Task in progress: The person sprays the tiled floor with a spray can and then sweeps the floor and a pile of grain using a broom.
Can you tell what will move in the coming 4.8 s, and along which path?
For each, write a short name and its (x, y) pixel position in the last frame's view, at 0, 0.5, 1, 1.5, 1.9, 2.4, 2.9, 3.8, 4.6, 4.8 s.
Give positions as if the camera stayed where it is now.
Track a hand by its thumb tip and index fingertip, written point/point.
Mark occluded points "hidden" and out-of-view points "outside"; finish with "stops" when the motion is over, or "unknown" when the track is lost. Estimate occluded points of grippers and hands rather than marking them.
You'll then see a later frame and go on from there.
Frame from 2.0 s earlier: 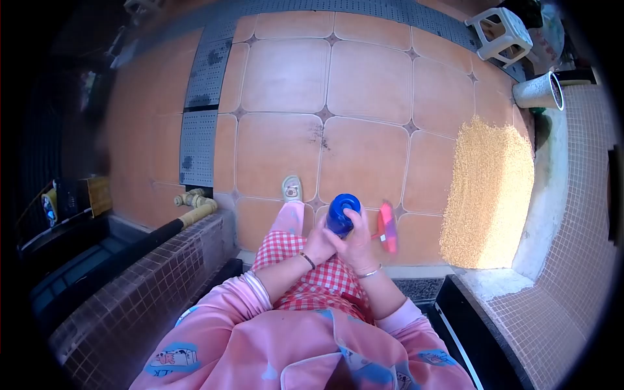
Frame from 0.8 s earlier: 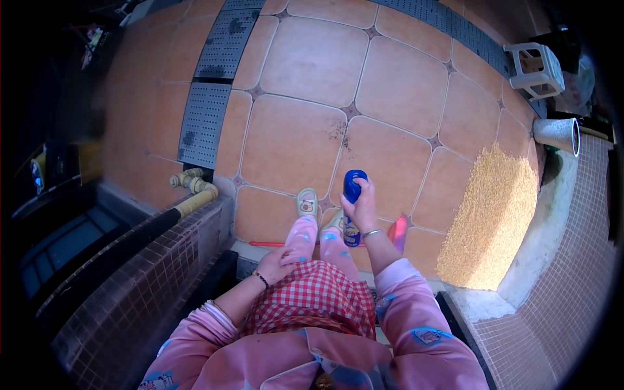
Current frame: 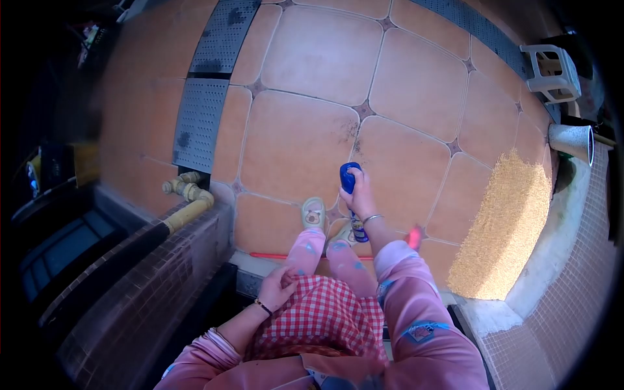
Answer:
blue spray can: (354, 202) (349, 182) (377, 172) (380, 158) (400, 146) (414, 170) (419, 167) (394, 172) (394, 167) (398, 155)
left hand: (296, 283)/(293, 268) (301, 272)/(299, 262) (369, 276)/(362, 269) (398, 269)/(389, 264) (430, 255)/(421, 255) (477, 246)/(471, 246) (473, 256)/(466, 256) (468, 249)/(462, 250) (462, 249)/(455, 249) (463, 248)/(456, 249)
right hand: (342, 188)/(351, 170) (338, 175)/(340, 156) (370, 177)/(362, 159) (371, 162)/(360, 147) (381, 144)/(372, 128) (403, 176)/(390, 168) (409, 173)/(396, 167) (385, 177)/(370, 173) (383, 171)/(370, 166) (386, 157)/(373, 148)

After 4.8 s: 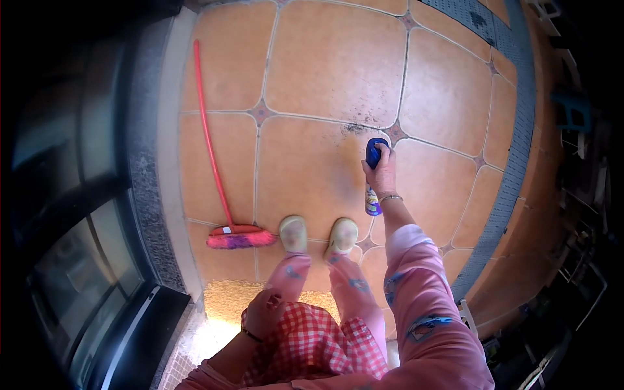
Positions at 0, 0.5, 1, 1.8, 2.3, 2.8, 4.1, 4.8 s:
blue spray can: (374, 178) (342, 160) (354, 176) (352, 137) (366, 183) (391, 125) (338, 168) (381, 176)
left hand: (284, 303)/(279, 295) (281, 297)/(276, 287) (282, 298)/(277, 288) (283, 295)/(279, 285) (293, 292)/(290, 281) (298, 286)/(294, 276) (303, 283)/(299, 273) (278, 275)/(275, 263)
right hand: (366, 163)/(378, 144) (329, 146)/(335, 126) (341, 161)/(349, 140) (340, 117)/(354, 97) (359, 163)/(375, 145) (387, 101)/(405, 85) (334, 168)/(335, 149) (373, 159)/(390, 145)

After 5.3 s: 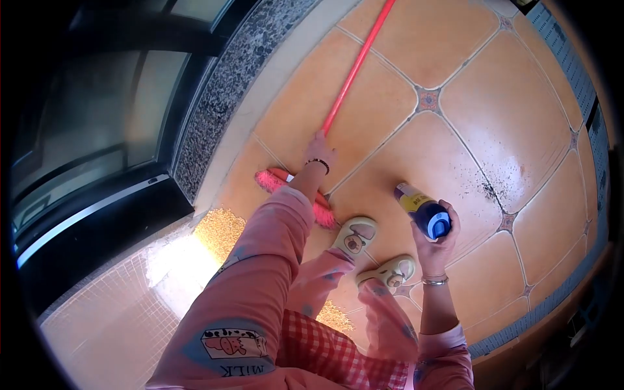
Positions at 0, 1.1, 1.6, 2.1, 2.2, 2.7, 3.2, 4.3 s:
blue spray can: (421, 209) (345, 36) outside stops
red broom: (341, 96) (203, 49) (199, 97) (210, 103) (208, 106) (120, 310) hidden hidden
left hand: (333, 149)/(321, 131) (216, 220)/(212, 209) (212, 221)/(207, 208) (221, 241)/(217, 229) (220, 243)/(217, 232) (202, 303)/(204, 291) (195, 335)/(184, 318) outside
right hand: (416, 225)/(451, 206) (251, 19)/outside outside outside outside unknown

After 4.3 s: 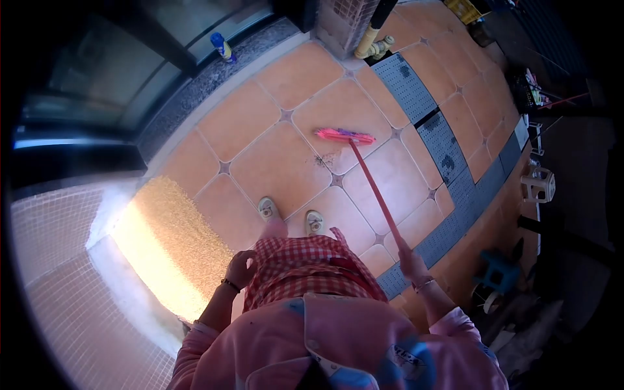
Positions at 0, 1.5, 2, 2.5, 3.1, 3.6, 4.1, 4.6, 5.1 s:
red broom: (375, 190) (369, 220) (391, 175) (338, 162) (200, 174) (185, 194) (180, 193) (189, 204) (267, 169)
right hand: (401, 253)/(403, 237) (373, 253)/(373, 246) (386, 195)/(384, 193) (353, 197)/(353, 190) (221, 190)/(221, 178) (208, 206)/(204, 194) (202, 203)/(199, 193) (221, 201)/(214, 193) (318, 163)/(304, 158)

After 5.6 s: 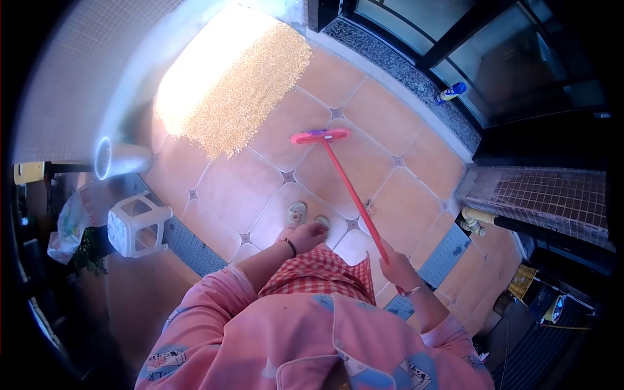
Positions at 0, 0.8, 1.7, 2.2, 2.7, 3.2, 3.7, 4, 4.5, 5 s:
red broom: (356, 200) (334, 221) (386, 268) (381, 252) (356, 250) (420, 272) (420, 215) (416, 229) (306, 251) (234, 226)
left hand: (326, 236)/(326, 230) (246, 252)/(248, 251) (262, 233)/(263, 230) (265, 228)/(266, 225) (267, 233)/(267, 229) (286, 272)/(285, 267) (293, 293)/(290, 288) (286, 295)/(283, 290) (272, 305)/(271, 302) (244, 308)/(246, 307)
right hand: (384, 258)/(384, 239) (378, 283)/(373, 265) (401, 327)/(404, 316) (369, 299)/(377, 290) (369, 309)/(373, 295) (448, 314)/(444, 300) (431, 252)/(431, 242) (424, 270)/(426, 260) (368, 286)/(361, 275) (275, 237)/(272, 231)

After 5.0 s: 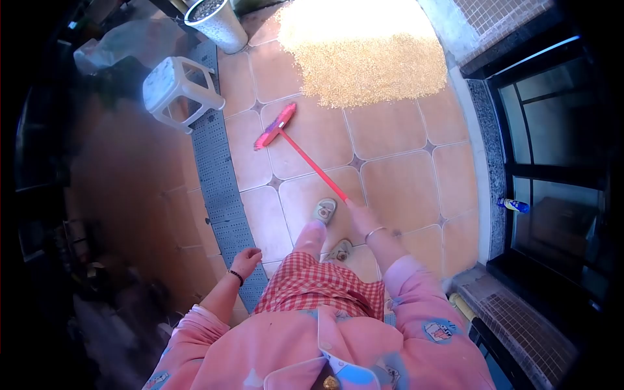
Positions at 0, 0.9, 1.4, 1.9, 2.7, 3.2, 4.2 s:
red broom: (319, 172) (286, 144) (213, 65) (235, 118) (267, 156) (263, 148) (279, 184)
left hand: (260, 255)/(259, 254) (238, 248)/(240, 245) (207, 237)/(209, 238) (201, 222)/(205, 223) (204, 223)/(207, 223) (211, 223)/(214, 223) (226, 269)/(227, 266)
right hand: (354, 213)/(351, 204) (330, 201)/(328, 186) (227, 76)/(233, 75) (250, 160)/(256, 149) (291, 211)/(293, 198) (289, 199)/(292, 188) (329, 215)/(320, 203)

